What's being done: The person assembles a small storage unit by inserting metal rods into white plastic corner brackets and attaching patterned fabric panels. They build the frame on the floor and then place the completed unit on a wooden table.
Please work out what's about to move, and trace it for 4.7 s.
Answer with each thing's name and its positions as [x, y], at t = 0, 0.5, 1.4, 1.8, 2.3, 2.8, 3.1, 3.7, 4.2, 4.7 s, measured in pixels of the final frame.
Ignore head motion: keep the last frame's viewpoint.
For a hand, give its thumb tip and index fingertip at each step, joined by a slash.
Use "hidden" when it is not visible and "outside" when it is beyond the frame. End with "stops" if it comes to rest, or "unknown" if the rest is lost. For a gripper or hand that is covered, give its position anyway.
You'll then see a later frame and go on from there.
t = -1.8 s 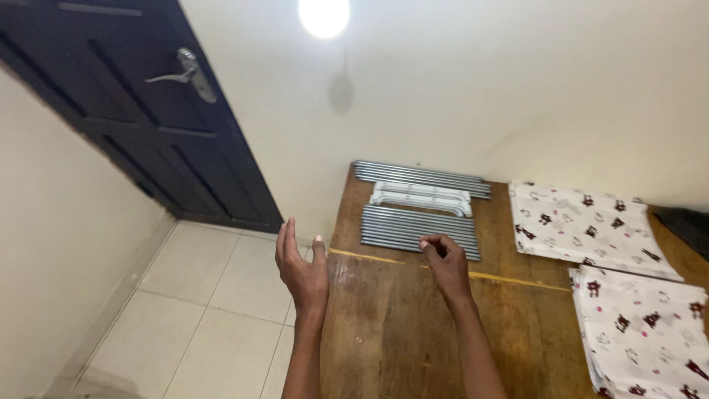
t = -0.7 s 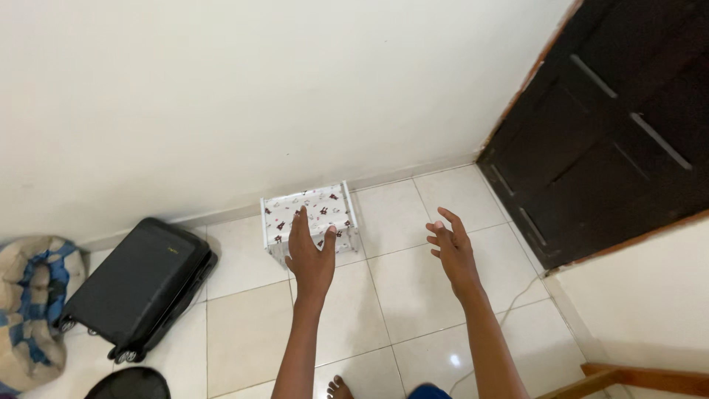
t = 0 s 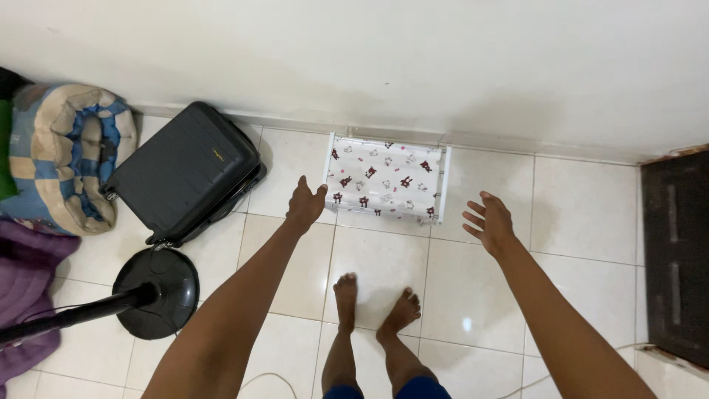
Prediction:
bear-patterned fabric rack base with side panels: [384, 199] [387, 209] [393, 235] [500, 312] outside outside outside outside outside outside
bear-patterned fabric shelf with white end brackets: [385, 177] [379, 181] [407, 170] [634, 298] hidden hidden hidden hidden hidden hidden
left hand: [326, 188]/[301, 178] [320, 180]/[306, 184] [323, 169]/[327, 161] [439, 214]/[459, 187] unknown
right hand: [484, 196]/[481, 193] [432, 193]/[440, 193] [490, 219]/[495, 216] outside unknown

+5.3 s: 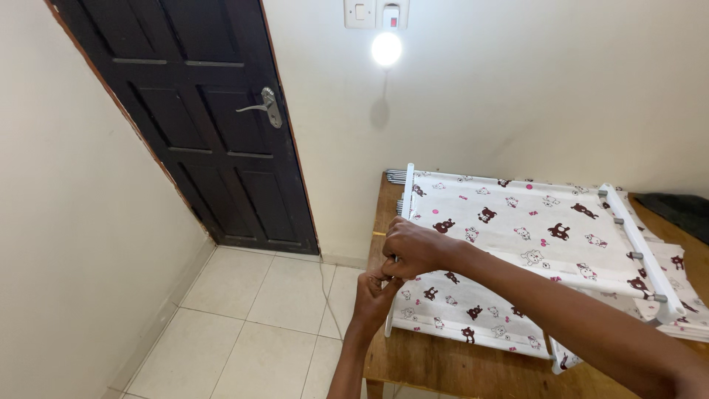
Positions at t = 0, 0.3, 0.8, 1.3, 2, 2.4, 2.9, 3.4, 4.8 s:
bear-patterned fabric shelf with white end brackets: [521, 232] [521, 232] [521, 232] [506, 217] [510, 228] [515, 248] [517, 241] [512, 240] [511, 239]
left hand: [404, 275]/[410, 275] [405, 280]/[411, 278] [407, 279]/[408, 278] [411, 278]/[413, 277] [354, 261]/[370, 244] [411, 203]/[413, 192] [421, 195]/[424, 191] [421, 198]/[425, 192] [660, 294]/[693, 277]
right hand: [389, 264]/[406, 262] [390, 267]/[411, 264] [395, 264]/[410, 265] [399, 272]/[418, 268] [402, 214]/[404, 212] [413, 186]/[432, 198] [420, 185]/[437, 195] [420, 183]/[434, 194] [679, 317]/[658, 305]

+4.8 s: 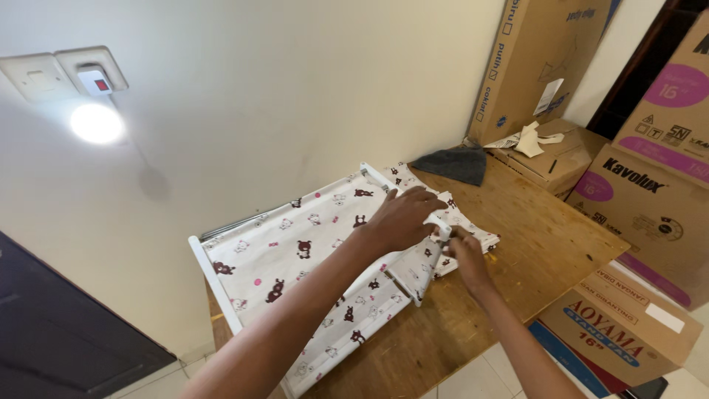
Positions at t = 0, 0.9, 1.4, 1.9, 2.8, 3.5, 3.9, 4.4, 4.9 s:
bear-patterned fabric shelf with white end brackets: [316, 250] [329, 260] [317, 275] [298, 286] [289, 293] [241, 254] [218, 290] [237, 283] [255, 199]
left hand: [435, 231]/[444, 206] [445, 250]/[440, 237] [367, 179]/[352, 184] [365, 190]/[354, 199] [367, 196]/[354, 199] [357, 160]/[344, 168] [321, 181]/[313, 191] [343, 201]/[329, 193] [140, 245]/[113, 237]
right hand: [455, 234]/[441, 233] [425, 258]/[422, 253] [387, 198]/[383, 193] [360, 209]/[359, 205] [354, 214]/[355, 209] [362, 207]/[357, 207] [393, 213]/[387, 214] [331, 260]/[329, 249] [351, 180]/[344, 182]

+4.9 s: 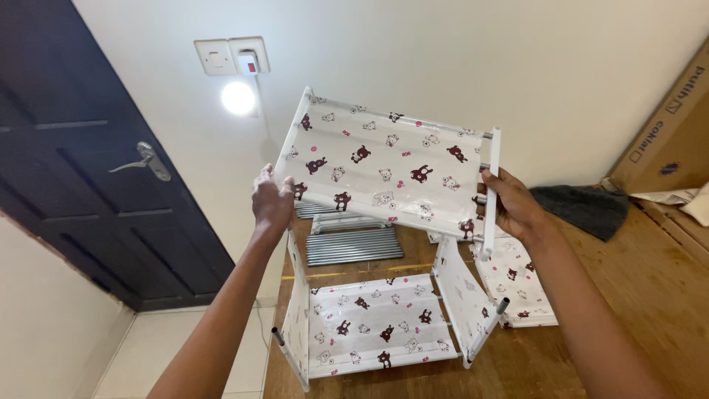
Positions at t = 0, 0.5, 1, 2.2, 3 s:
bear-patterned fabric rack base with side panels: [377, 325] [377, 325] [377, 325] [389, 300] [402, 290]
bear-patterned fabric shelf with white end brackets: [388, 166] [421, 167] [453, 208] [483, 210] [483, 210]
left hand: [287, 179]/[270, 167] [329, 184]/[326, 182] [386, 220]/[385, 235] [337, 354]/[338, 357] [328, 309]/[328, 309]
right hand: [487, 172]/[477, 173] [511, 185]/[507, 178] [515, 219]/[518, 217] [486, 329]/[486, 313] [498, 290]/[497, 294]

